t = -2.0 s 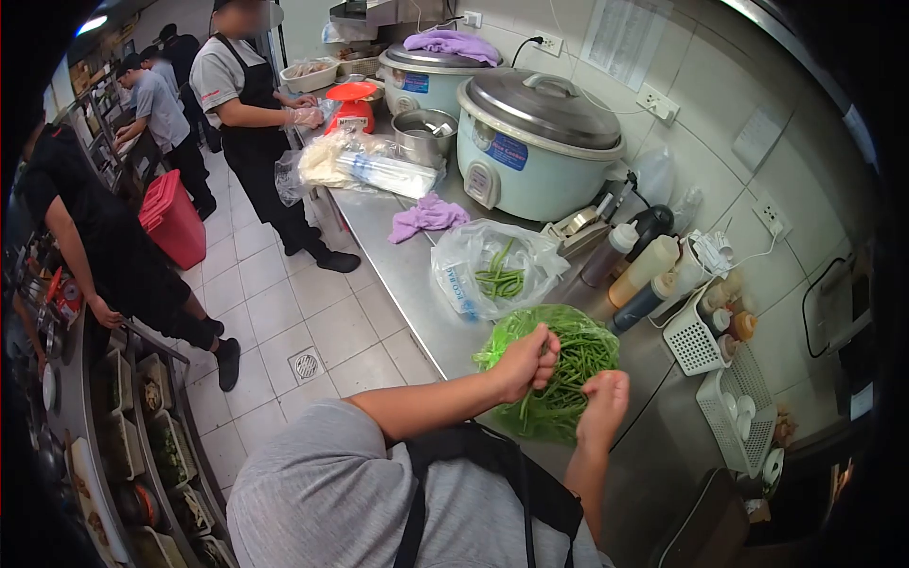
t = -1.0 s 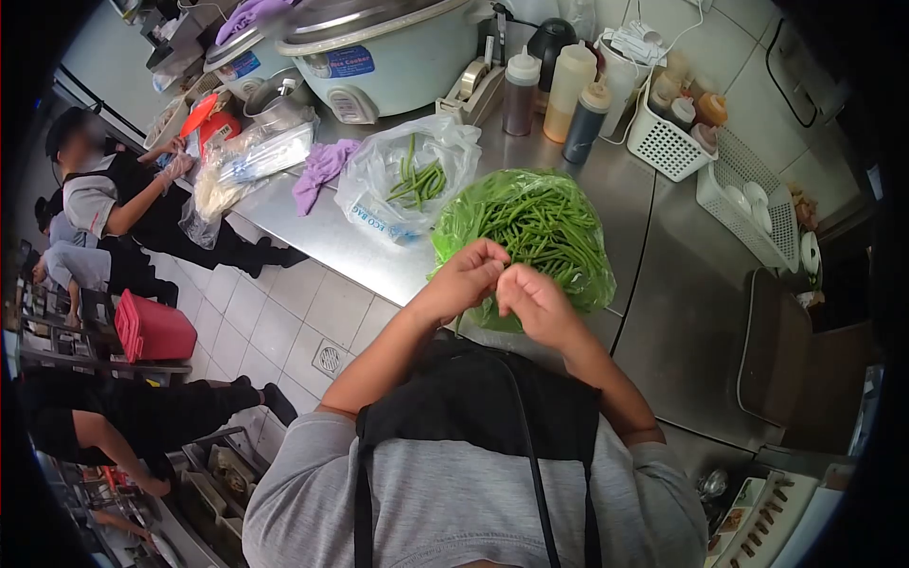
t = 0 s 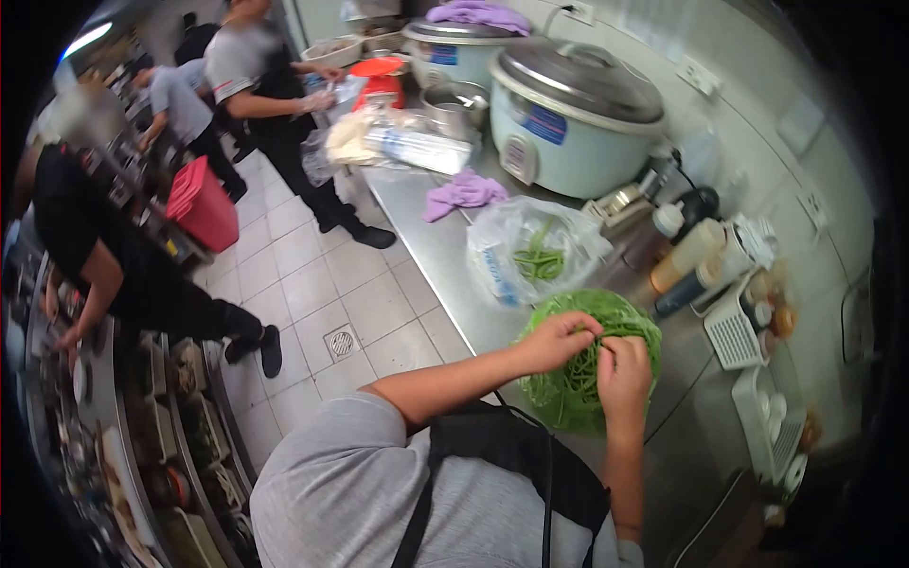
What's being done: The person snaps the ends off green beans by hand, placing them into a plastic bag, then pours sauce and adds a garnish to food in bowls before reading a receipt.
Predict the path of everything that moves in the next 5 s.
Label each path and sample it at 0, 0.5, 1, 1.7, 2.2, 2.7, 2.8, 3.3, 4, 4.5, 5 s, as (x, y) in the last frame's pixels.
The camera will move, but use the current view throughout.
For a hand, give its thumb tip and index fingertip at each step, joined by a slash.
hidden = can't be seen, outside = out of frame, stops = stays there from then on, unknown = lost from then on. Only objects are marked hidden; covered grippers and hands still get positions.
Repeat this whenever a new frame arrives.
small bunch of green beans: (585, 338) (596, 359) (581, 364) (588, 329) (571, 276) (571, 276) (571, 276) hidden hidden hidden hidden
handful of green beans: hidden hidden hidden hidden hidden (633, 335) (638, 343) (617, 336) (617, 345) (613, 348) (617, 353)
left hand: (591, 336)/(598, 332) (601, 367)/(602, 362) (601, 329)/(605, 343) (603, 290)/(605, 305) (584, 230)/(585, 225) (628, 342)/(639, 327) (636, 357)/(649, 341) (608, 341)/(599, 347) (614, 350)/(601, 351) (611, 349)/(601, 356) (620, 351)/(619, 361)
right hand: (604, 352)/(607, 343) (618, 358)/(621, 356) (639, 353)/(637, 345) (645, 355)/(635, 353) (612, 368)/(607, 363) (655, 346)/(652, 343) (660, 343)/(655, 337) (638, 351)/(639, 340) (631, 353)/(632, 354) (628, 352)/(622, 349) (635, 357)/(636, 358)

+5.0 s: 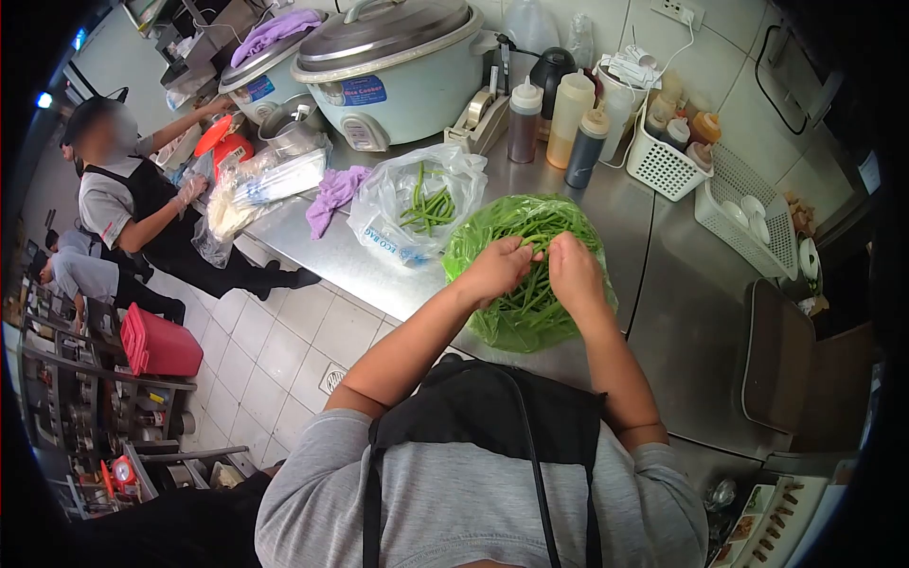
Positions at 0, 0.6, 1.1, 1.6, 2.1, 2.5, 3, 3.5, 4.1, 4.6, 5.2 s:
handful of green beans: (531, 251) (507, 270) (515, 264) (524, 262) (517, 256) (520, 248) (525, 250) (523, 246) (516, 250) (525, 253) (513, 251)
left hand: (532, 248)/(538, 257) (519, 223)/(522, 241) (512, 220)/(528, 227) (518, 222)/(541, 221) (509, 218)/(529, 218) (505, 214)/(522, 218) (511, 214)/(531, 212) (517, 224)/(530, 221) (492, 205)/(505, 225) (518, 222)/(537, 235) (530, 248)/(530, 257)
right hand: (551, 244)/(556, 245) (554, 249)/(564, 251) (521, 268)/(520, 278) (533, 259)/(540, 259) (529, 269)/(532, 270) (537, 263)/(538, 261) (542, 254)/(546, 255) (535, 260)/(536, 263) (541, 251)/(538, 255) (543, 242)/(545, 240) (544, 262)/(554, 267)

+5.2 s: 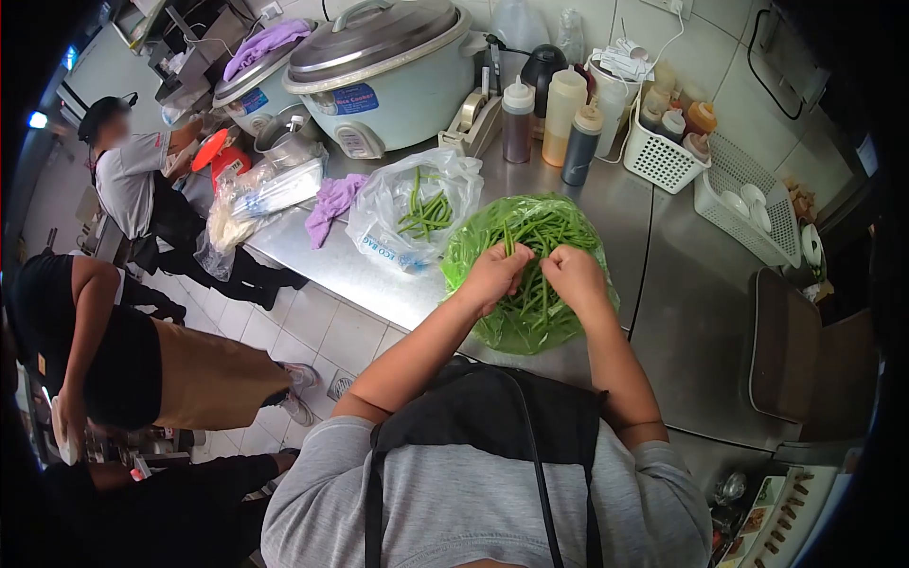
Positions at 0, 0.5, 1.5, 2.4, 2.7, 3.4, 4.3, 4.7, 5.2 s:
handful of green beans: (510, 253) (503, 237) (483, 231) (517, 240) (477, 220) (451, 206) (502, 239) (482, 242) (502, 246)
left hand: (527, 250)/(528, 259) (515, 227)/(518, 237) (496, 231)/(503, 234) (524, 249)/(529, 259) (484, 214)/(495, 218) (463, 202)/(478, 213) (508, 248)/(510, 247) (496, 231)/(505, 239) (512, 236)/(520, 249)
right hand: (543, 263)/(553, 267) (540, 260)/(539, 264) (526, 255)/(525, 247) (550, 223)/(542, 228) (544, 244)/(534, 243) (530, 267)/(536, 269) (532, 241)/(534, 234) (535, 246)/(536, 245) (521, 253)/(518, 266)

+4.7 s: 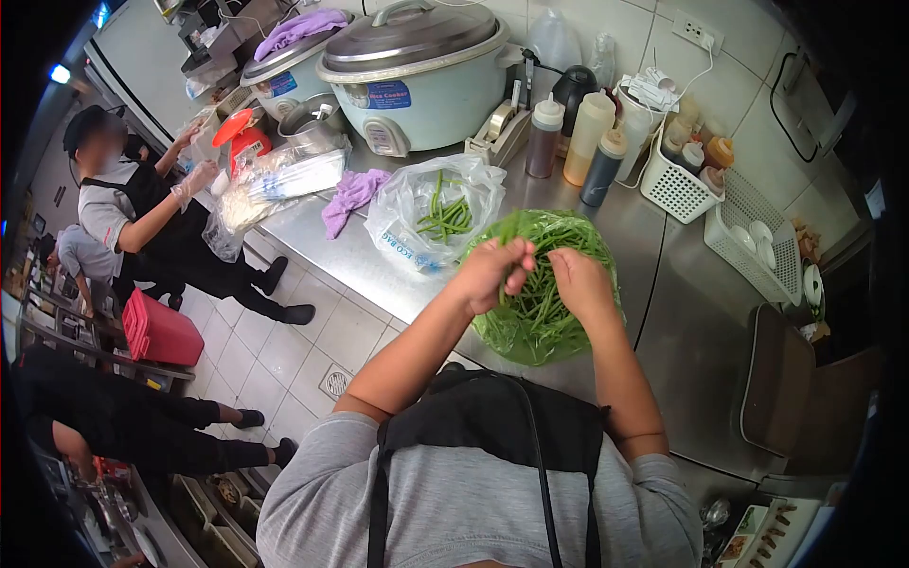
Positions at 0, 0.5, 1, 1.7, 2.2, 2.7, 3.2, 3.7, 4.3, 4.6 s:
handful of green beans: (507, 250) (501, 266) (471, 247) (512, 263) (518, 273) (530, 267) (535, 255) (543, 273) (513, 245) (526, 247)
left hand: (521, 241)/(529, 250) (537, 247)/(543, 261) (514, 238)/(519, 241) (534, 269)/(530, 259) (528, 279)/(526, 266) (528, 275)/(525, 265) (542, 267)/(544, 269) (546, 284)/(545, 281) (520, 238)/(526, 241) (541, 256)/(545, 257)
right hand: (555, 259)/(555, 259) (541, 265)/(537, 277) (552, 317)/(541, 308) (570, 263)/(566, 256) (560, 270)/(559, 263) (552, 281)/(560, 284) (565, 260)/(553, 281) (562, 273)/(564, 278) (547, 280)/(539, 292) (554, 269)/(558, 269)

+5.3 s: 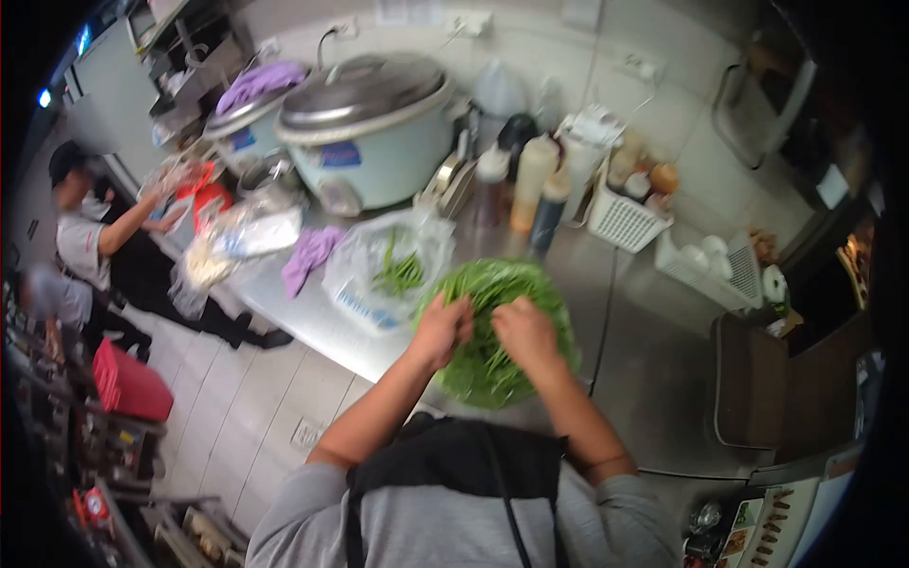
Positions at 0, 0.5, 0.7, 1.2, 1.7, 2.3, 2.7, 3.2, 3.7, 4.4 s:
handful of green beans: (454, 301) (476, 316) (472, 312) (415, 266) (425, 273) (389, 214) (392, 266) stops
few green beans: hidden hidden hidden hidden hidden hidden hidden (495, 308) (497, 325) (455, 292)
left hand: (467, 300)/(467, 301) (498, 324)/(499, 316) (487, 318)/(487, 313) (432, 265)/(438, 265) (439, 276)/(444, 276) (385, 233)/(377, 220) (421, 261)/(417, 247) (491, 323)/(490, 323) (495, 329)/(492, 329) (459, 282)/(460, 285)
right hand: (498, 323)/(500, 318) (500, 314)/(501, 308) (506, 313)/(503, 316) (522, 298)/(510, 294) (502, 310)/(502, 301) (494, 323)/(487, 305) (476, 334)/(475, 331) (510, 308)/(509, 305) (509, 315)/(512, 329) (493, 328)/(491, 338)

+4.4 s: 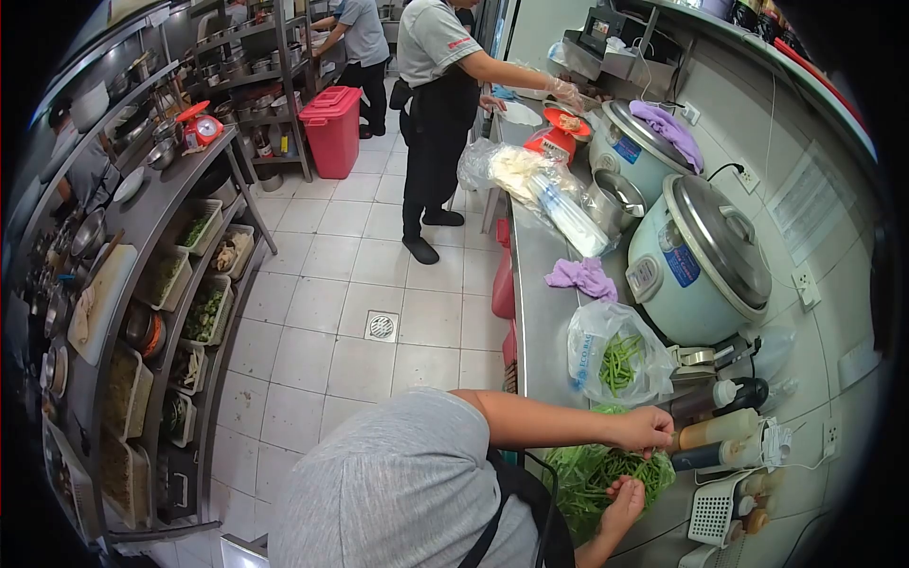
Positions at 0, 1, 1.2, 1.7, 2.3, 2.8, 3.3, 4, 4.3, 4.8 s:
few green beans: (659, 443) (648, 443) (650, 447) (650, 480) (646, 477) (654, 471) (642, 473) (638, 471) (639, 475) (644, 447)
left hand: (670, 442)/(665, 443) (650, 448)/(643, 450) (653, 455)/(645, 455) (642, 494)/(656, 477) (642, 475)/(637, 475) (646, 467)/(635, 477) (638, 476)/(627, 480) (636, 469)/(624, 469) (635, 480)/(628, 482) (655, 439)/(651, 440)
right hand: (632, 480)/(621, 482) (624, 494)/(638, 488) (624, 497)/(633, 490) (667, 480)/(663, 478) (667, 487)/(663, 487) (664, 487)/(673, 479) (658, 482)/(657, 483) (641, 491)/(645, 492) (653, 481)/(649, 484) (634, 485)/(633, 481)

